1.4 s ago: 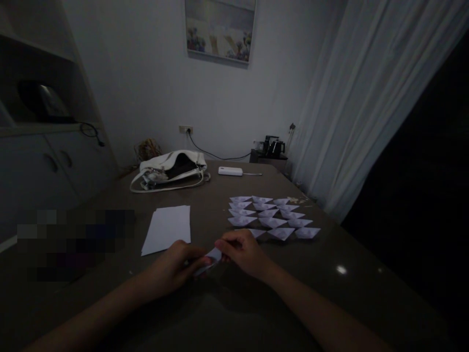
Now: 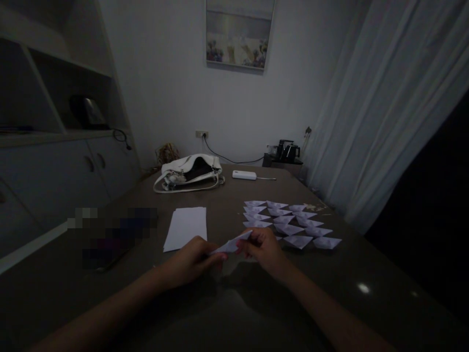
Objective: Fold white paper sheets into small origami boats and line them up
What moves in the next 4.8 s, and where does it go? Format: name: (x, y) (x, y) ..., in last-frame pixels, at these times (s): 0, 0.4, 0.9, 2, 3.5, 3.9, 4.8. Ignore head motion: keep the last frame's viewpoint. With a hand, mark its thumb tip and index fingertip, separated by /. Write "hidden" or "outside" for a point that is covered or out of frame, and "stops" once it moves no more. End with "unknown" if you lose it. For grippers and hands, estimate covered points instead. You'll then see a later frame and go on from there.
white origami paper boat: (232, 245) (235, 241) (231, 251) (231, 247) (231, 262) (233, 257) (231, 251)
left hand: (228, 254)/(219, 271) (227, 249)/(222, 266) (226, 244)/(221, 268) (230, 255)/(227, 250) (230, 270)/(229, 262) (233, 265)/(229, 258) (230, 259)/(231, 247)
right hand: (234, 241)/(236, 247) (237, 236)/(240, 243) (235, 244)/(236, 246) (229, 254)/(229, 248) (228, 270)/(230, 257) (229, 256)/(232, 255) (234, 249)/(235, 250)

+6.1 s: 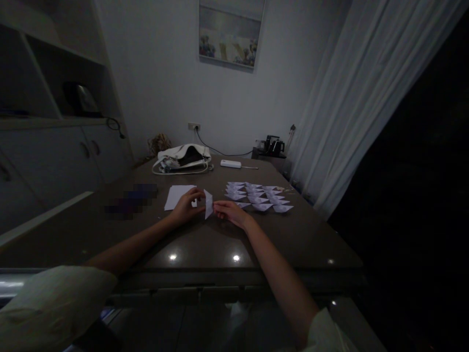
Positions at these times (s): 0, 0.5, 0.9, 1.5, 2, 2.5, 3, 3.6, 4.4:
right hand: (213, 207)/(213, 210) (214, 208)/(217, 213) (214, 207)/(217, 211) (214, 207)/(215, 211) (213, 208)/(212, 209) (215, 208)/(217, 210) (214, 208)/(218, 211) (213, 207)/(214, 208) (220, 201)/(221, 202)

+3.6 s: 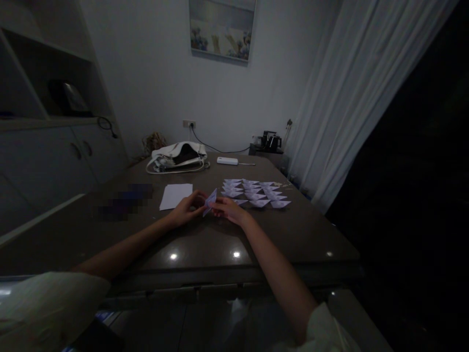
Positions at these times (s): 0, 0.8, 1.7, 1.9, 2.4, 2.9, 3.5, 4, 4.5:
white origami paper boat: (210, 201) (208, 204) (211, 197) (213, 196) (214, 175) (216, 180) stops
left hand: (208, 208)/(209, 200) (203, 204)/(208, 199) (203, 200)/(206, 199) (202, 197)/(204, 197) (210, 175)/(208, 177) (211, 179)/(210, 179) (207, 176)/(212, 175) (178, 209)/(184, 193) (173, 206)/(179, 197)
right hand: (209, 205)/(210, 206) (216, 199)/(217, 200) (222, 193)/(223, 197) (225, 191)/(226, 193) (241, 183)/(241, 185) (241, 183)/(240, 185) (240, 184)/(239, 186) (214, 203)/(212, 204) (213, 208)/(211, 209)

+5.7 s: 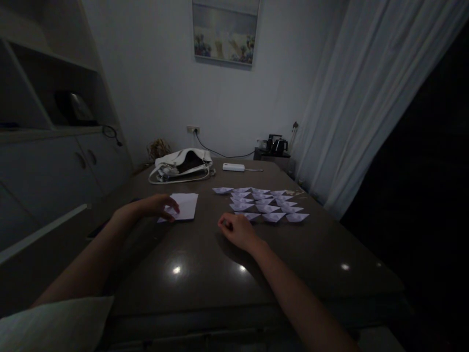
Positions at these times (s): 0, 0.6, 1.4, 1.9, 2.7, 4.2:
white paper sheet: (183, 205) (182, 204) (184, 203) (183, 203) (184, 202) (214, 212)
left hand: (173, 220)/(178, 213) (177, 212)/(174, 214) (193, 219)/(196, 212) (193, 220)/(196, 216) (194, 212)/(195, 211) (197, 216)/(200, 213)
right hand: (222, 226)/(219, 227) (222, 226)/(219, 227) (221, 226)/(218, 227) (221, 227)/(218, 227) (222, 227)/(219, 227) (228, 206)/(229, 212)

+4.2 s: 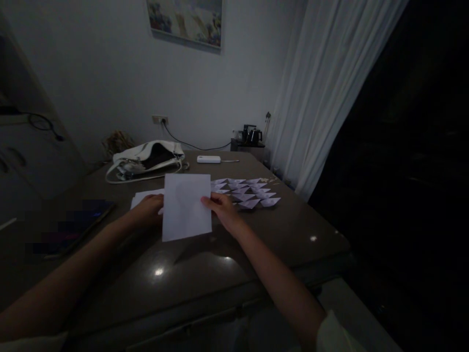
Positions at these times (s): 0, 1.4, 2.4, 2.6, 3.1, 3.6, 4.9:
white paper sheet: (187, 206) (187, 223) (184, 220) (185, 216) (184, 217) (184, 209) (184, 209)
left hand: (169, 213)/(173, 210) (184, 218)/(186, 214) (184, 211)/(190, 208) (183, 211)/(191, 205) (188, 205)/(189, 212) (187, 212)/(191, 204) (186, 215)/(191, 199)
right hand: (201, 199)/(203, 205) (211, 215)/(189, 216) (190, 218)/(194, 210) (193, 209)/(191, 210) (192, 213)/(191, 216) (199, 202)/(197, 208) (201, 201)/(199, 194)

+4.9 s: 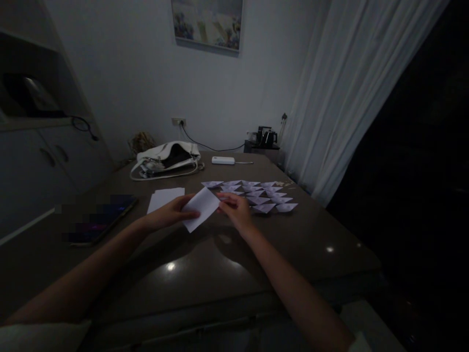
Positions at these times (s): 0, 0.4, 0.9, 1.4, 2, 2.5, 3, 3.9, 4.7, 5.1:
white paper sheet: (200, 209) (201, 229) (201, 229) (214, 206) (211, 200) (208, 196) (206, 193) (204, 198) (188, 225) (187, 225)
left hand: (202, 215)/(207, 199) (197, 234)/(206, 217) (197, 234)/(206, 216) (201, 213)/(199, 212) (203, 209)/(201, 206) (201, 206)/(199, 200) (199, 204)/(197, 199) (198, 208)/(196, 204) (202, 207)/(200, 214) (202, 204)/(198, 212)
right hand: (217, 202)/(215, 195) (205, 216)/(208, 218) (205, 224)/(207, 219) (219, 202)/(223, 200) (222, 197)/(223, 197) (221, 199)/(221, 200) (223, 197)/(222, 198) (222, 199)/(221, 203) (207, 216)/(208, 220) (207, 216)/(208, 219)

